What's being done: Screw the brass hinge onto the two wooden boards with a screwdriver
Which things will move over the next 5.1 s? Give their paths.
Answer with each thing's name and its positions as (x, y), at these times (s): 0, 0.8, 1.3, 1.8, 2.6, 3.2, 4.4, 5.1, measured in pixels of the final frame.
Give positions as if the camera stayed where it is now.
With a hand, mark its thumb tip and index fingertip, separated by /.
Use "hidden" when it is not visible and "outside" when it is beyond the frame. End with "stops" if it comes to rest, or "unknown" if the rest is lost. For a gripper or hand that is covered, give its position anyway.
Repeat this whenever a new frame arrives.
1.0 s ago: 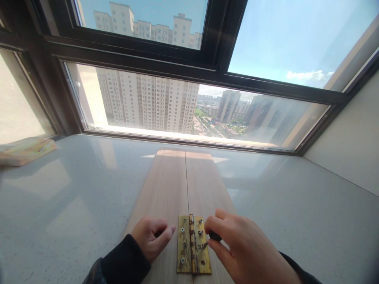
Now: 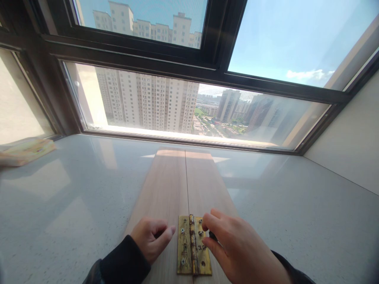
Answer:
small black-handled screwdriver: (212, 236) (215, 236) (214, 239) (214, 238) (213, 239) (218, 236) (203, 245) (236, 199)
right hand: (209, 236)/(206, 237) (214, 240)/(209, 236) (223, 247)/(209, 240) (214, 243)/(213, 243) (216, 246)/(210, 244) (215, 240)/(221, 242) (212, 255)/(217, 262) (233, 199)/(252, 222)

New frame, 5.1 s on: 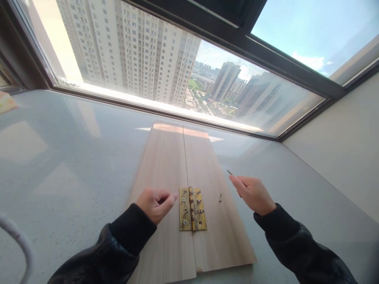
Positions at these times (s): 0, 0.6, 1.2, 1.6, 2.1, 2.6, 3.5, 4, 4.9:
small black-handled screwdriver: (233, 177) (230, 200) (216, 214) (214, 217) (213, 218) (214, 219) stops
small metal screw: (220, 198) (213, 209) (205, 222) (202, 222) stops
right hand: (231, 176)/(244, 194) (223, 200)/(221, 200) (209, 220)/(208, 221) (206, 221)/(206, 222) (203, 223)/(203, 226) (202, 230)/(200, 223) (203, 224)/(202, 225) stops

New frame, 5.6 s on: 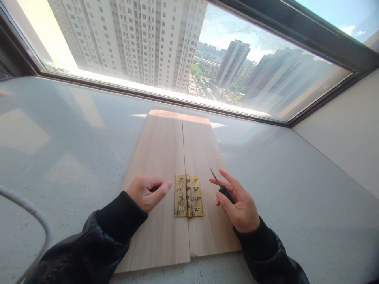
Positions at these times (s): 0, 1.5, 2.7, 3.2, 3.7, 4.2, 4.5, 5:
small black-handled screwdriver: (223, 189) (218, 210) (208, 208) (208, 204) (210, 205) (212, 207) (208, 202) (207, 210)
right hand: (219, 193)/(218, 173) (213, 210)/(218, 216) (209, 215)/(200, 207) (208, 211)/(196, 197) (204, 211)/(208, 210) (213, 210)/(212, 211) (202, 212)/(211, 205) (204, 213)/(207, 216)

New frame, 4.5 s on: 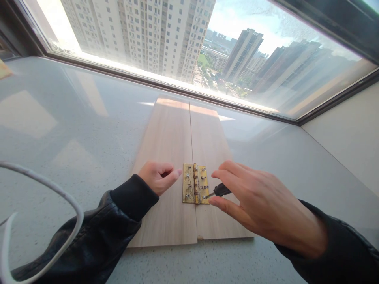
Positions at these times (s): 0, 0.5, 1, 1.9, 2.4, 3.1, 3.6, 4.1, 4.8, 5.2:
small black-handled screwdriver: (219, 190) (218, 197) (216, 193) (211, 191) (210, 198) (213, 195) (211, 196) (214, 200) (210, 200) (211, 197)
small metal screw: (205, 197) (204, 197) (205, 199) (214, 200) (219, 201) stops
left hand: (180, 171)/(162, 180) (180, 171)/(162, 180) (228, 207)/(203, 192) (220, 192)/(197, 189) (215, 199)/(194, 196) (216, 199)/(208, 191) (207, 194)/(203, 198) (208, 197)/(204, 200) (208, 198)/(200, 196) (210, 196)/(198, 196)
right hand: (213, 198)/(222, 193) (216, 200)/(218, 202) (216, 191)/(203, 175) (237, 173)/(233, 177) (236, 167)/(234, 167) (234, 169)/(233, 170) (234, 170)/(232, 172) stops

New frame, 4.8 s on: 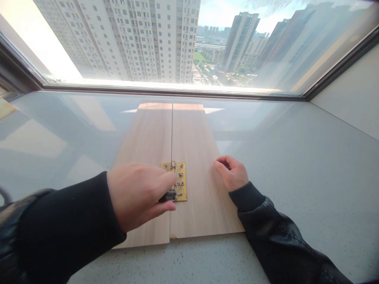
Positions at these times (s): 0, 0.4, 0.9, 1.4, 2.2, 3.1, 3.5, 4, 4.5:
small black-handled screwdriver: (169, 196) (172, 192) (176, 189) (173, 191) (173, 192) (170, 196) (174, 195) (169, 193) (166, 190)
left hand: (169, 193)/(157, 193) (173, 191)/(157, 193) (181, 191)/(156, 192) (187, 187)/(151, 198) (175, 190)/(158, 194) (181, 196)/(157, 195) (174, 196)/(158, 198) (173, 193)/(153, 191) (181, 183)/(150, 199)

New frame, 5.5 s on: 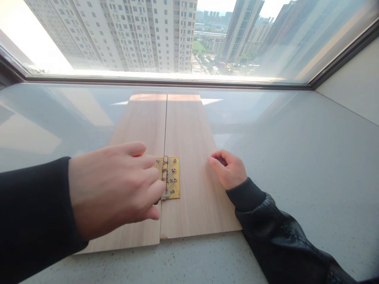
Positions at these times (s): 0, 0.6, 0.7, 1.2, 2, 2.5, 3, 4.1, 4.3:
small black-handled screwdriver: (160, 199) (151, 192) (151, 193) (155, 192) hidden hidden (166, 195) (157, 197) (155, 190)
left hand: (159, 206)/(141, 199) (167, 187)/(131, 199) (167, 186)/(133, 199) (172, 188)/(135, 201) (169, 194)/(146, 206) (174, 192)/(155, 200) (165, 198)/(148, 196) (158, 196)/(132, 196) (158, 192)/(130, 202)

